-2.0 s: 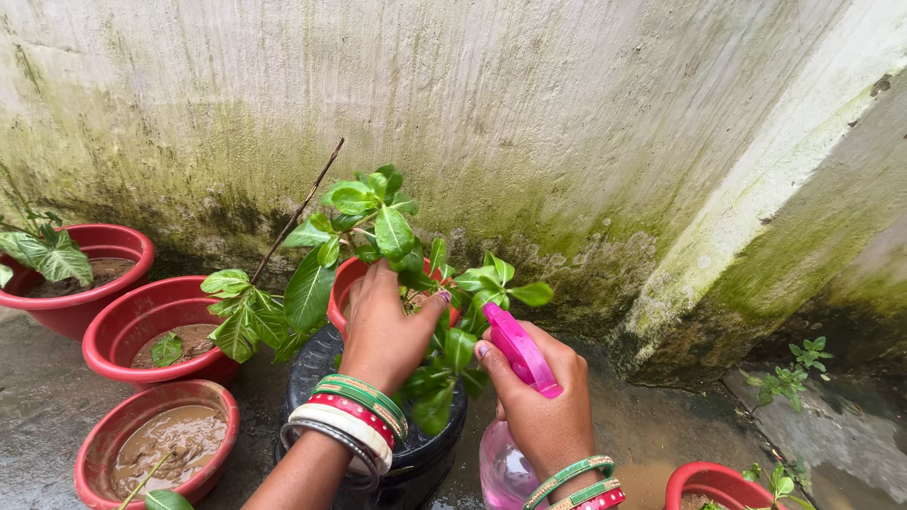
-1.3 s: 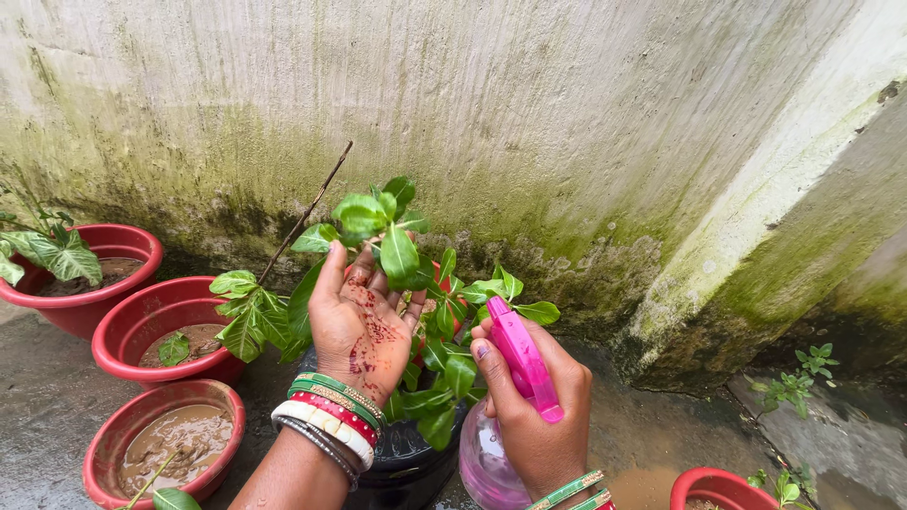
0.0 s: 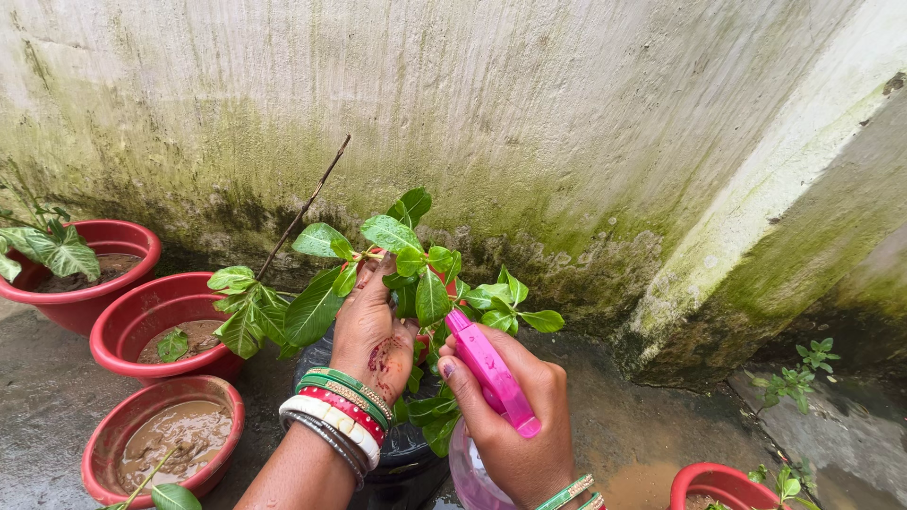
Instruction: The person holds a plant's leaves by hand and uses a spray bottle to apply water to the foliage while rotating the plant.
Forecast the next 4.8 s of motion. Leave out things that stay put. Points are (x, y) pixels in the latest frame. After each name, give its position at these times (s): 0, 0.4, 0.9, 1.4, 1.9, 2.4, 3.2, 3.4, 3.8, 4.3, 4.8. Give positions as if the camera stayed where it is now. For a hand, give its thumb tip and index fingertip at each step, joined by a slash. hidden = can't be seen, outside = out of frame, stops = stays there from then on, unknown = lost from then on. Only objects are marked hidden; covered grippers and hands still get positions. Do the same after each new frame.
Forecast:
left hand: (390, 254)/(398, 244) (386, 255)/(396, 244) (384, 254)/(396, 247) (378, 251)/(403, 244) (345, 253)/(341, 250) (348, 257)/(387, 230) (356, 262)/(398, 238) stops
right hand: (446, 362)/(456, 330) (439, 367)/(449, 336) (438, 371)/(447, 344) (444, 367)/(452, 342) (439, 367)/(448, 339) (429, 369)/(436, 342) (444, 357)/(452, 336) (430, 368)/(437, 338) stops

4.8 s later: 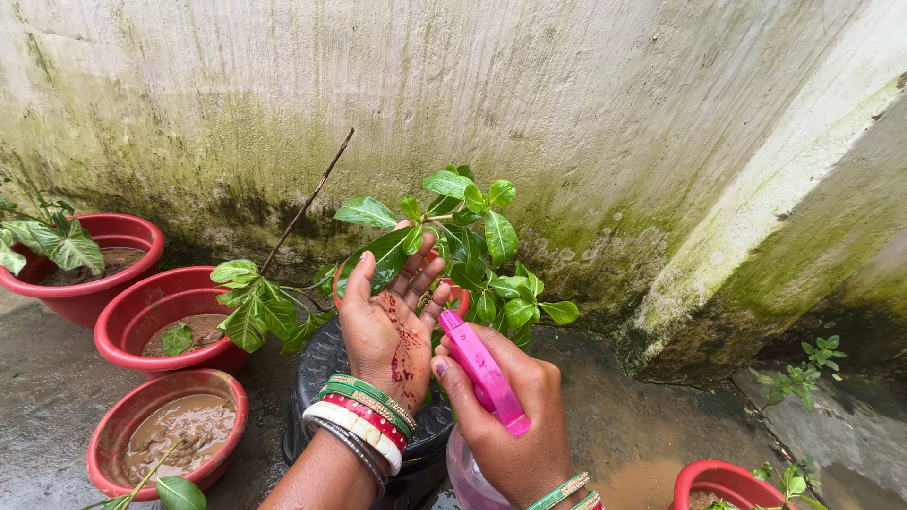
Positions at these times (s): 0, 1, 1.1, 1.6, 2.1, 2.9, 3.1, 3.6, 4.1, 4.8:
pink spray bottle: (486, 411) (503, 402) (510, 401) (515, 400) (515, 403) (529, 407) (527, 407) (529, 405) stops
left hand: (365, 254)/(407, 237) (353, 251)/(401, 240) (359, 249)/(402, 230) (367, 250)/(398, 237) (380, 263)/(401, 260) (398, 268)/(420, 267) (399, 266)/(424, 265) (403, 264)/(438, 263) stops
right hand: (439, 363)/(448, 335) (463, 349)/(469, 327) (475, 343)/(482, 313) (475, 339)/(482, 325) (475, 346)/(483, 326) (480, 348)/(489, 337) (476, 349)/(485, 347) (486, 345)/(496, 331) (490, 350)/(497, 332) (491, 353)/(499, 332)

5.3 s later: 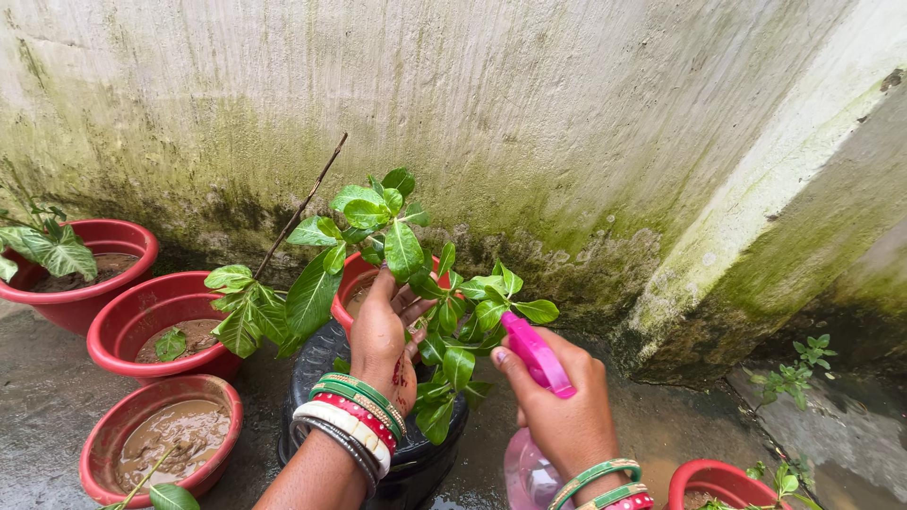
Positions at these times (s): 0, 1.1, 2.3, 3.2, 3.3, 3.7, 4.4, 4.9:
pink spray bottle: (536, 411) (561, 435) (552, 434) (550, 435) (551, 435) (545, 433) stops
left hand: (387, 268)/(419, 265) (473, 315)/(476, 301) (447, 288)/(455, 287) (440, 290)/(456, 286) (442, 288)/(466, 286) (437, 284)/(468, 284) (474, 332)/(475, 314) (553, 446)/(503, 347)
right hand: (493, 349)/(503, 338) (537, 391)/(541, 374) (524, 383)/(530, 364) (520, 384)/(523, 369) (520, 383)/(526, 366) (516, 387)/(520, 376) (518, 379)/(520, 369) (529, 370)/(519, 360)

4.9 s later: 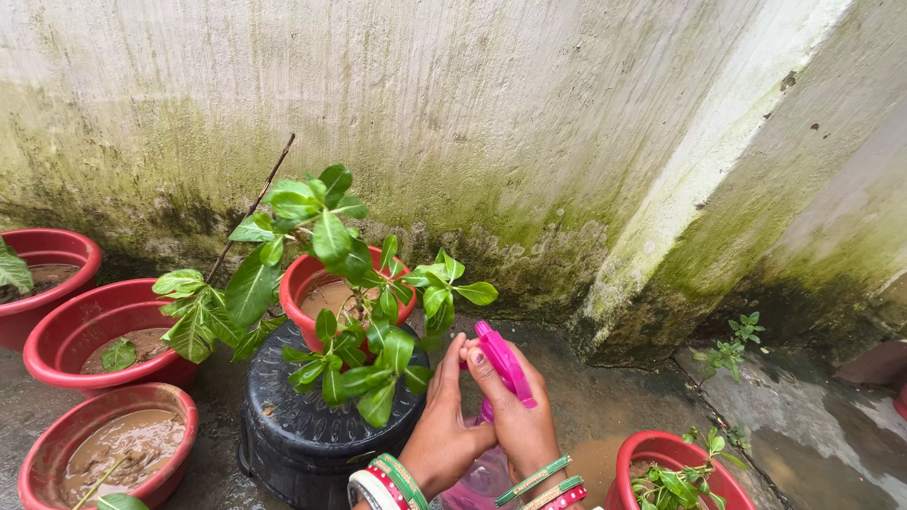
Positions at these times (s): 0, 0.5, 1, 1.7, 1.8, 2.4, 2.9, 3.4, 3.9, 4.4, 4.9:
pink spray bottle: (490, 417) (478, 410) (442, 412) (443, 407) (445, 409) (447, 407) (444, 404) (441, 404) (445, 405) (441, 401) (444, 411)
left hand: (503, 425)/(455, 335) (492, 414)/(440, 333) (460, 387)/(438, 330) (464, 393)/(456, 360) (467, 395)/(458, 365) (470, 392)/(456, 365) (466, 389)/(446, 355) (464, 384)/(443, 352) (468, 388)/(444, 350) (460, 385)/(441, 355) (466, 387)/(448, 357)
right hand: (477, 353)/(468, 345) (453, 347)/(458, 331) (430, 363)/(432, 318) (494, 321)/(455, 326) (491, 322)/(453, 327) (486, 316)/(467, 314) (502, 300)/(449, 287) (506, 298)/(452, 289) (494, 300)/(502, 278) (461, 316)/(458, 288) (472, 313)/(476, 280)

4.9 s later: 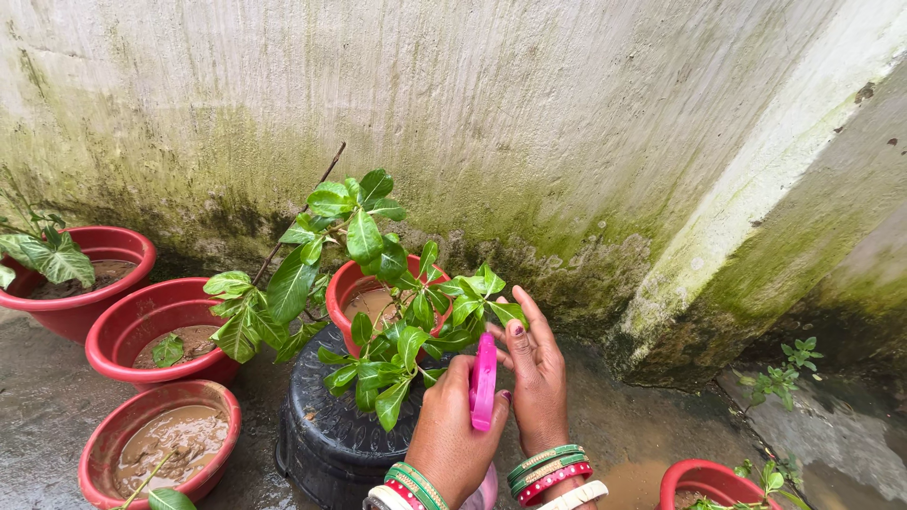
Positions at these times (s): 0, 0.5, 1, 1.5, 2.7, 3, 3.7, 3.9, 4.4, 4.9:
pink spray bottle: (482, 421) (477, 422) (473, 420) (470, 420) (466, 423) (466, 424) (466, 426) (465, 426) (467, 427) (445, 429)
left hand: (505, 398)/(488, 366) (499, 393)/(485, 367) (492, 384)/(481, 366) (493, 384)/(485, 368) (495, 385)/(485, 364) (495, 386)/(489, 364) (492, 389)/(486, 367) (490, 386)/(484, 363) (492, 390)/(486, 367) (469, 398)/(458, 378)
right hand: (513, 323)/(517, 290) (518, 321)/(517, 292) (516, 322)/(512, 294) (514, 322)/(510, 296) (516, 324)/(512, 299) (516, 325)/(511, 300) (516, 326)/(509, 300) (516, 325)/(509, 301) (517, 325)/(519, 296) (505, 325)/(456, 327)

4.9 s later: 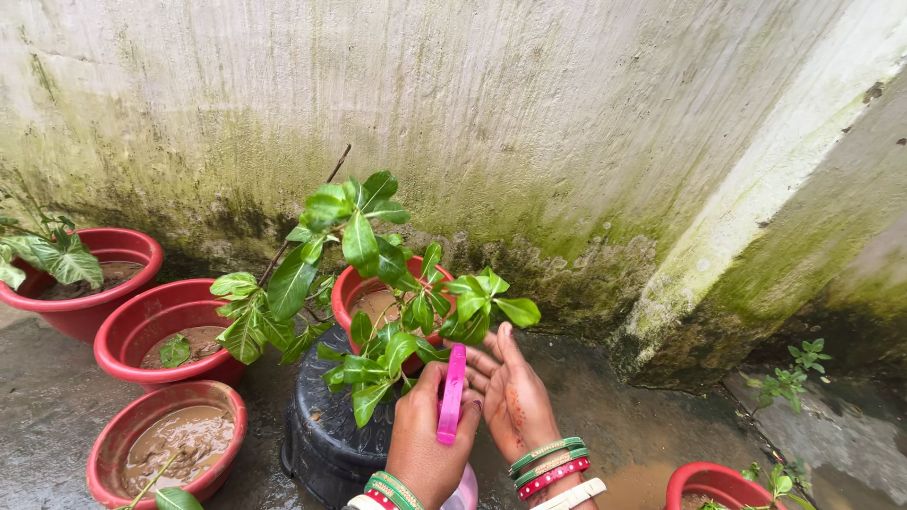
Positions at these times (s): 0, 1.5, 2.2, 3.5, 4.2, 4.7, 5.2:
pink spray bottle: (451, 431) (469, 424) (504, 421) (507, 426) stops
left hand: (475, 400)/(463, 380) (516, 393)/(477, 342) (467, 363)/(473, 348) (438, 328)/(437, 315) (446, 333)/(445, 325) stops
right hand: (511, 327)/(462, 329) (446, 427)/(475, 349) (478, 407)/(505, 333) (470, 412)/(491, 352) (471, 406)/(493, 346) stops

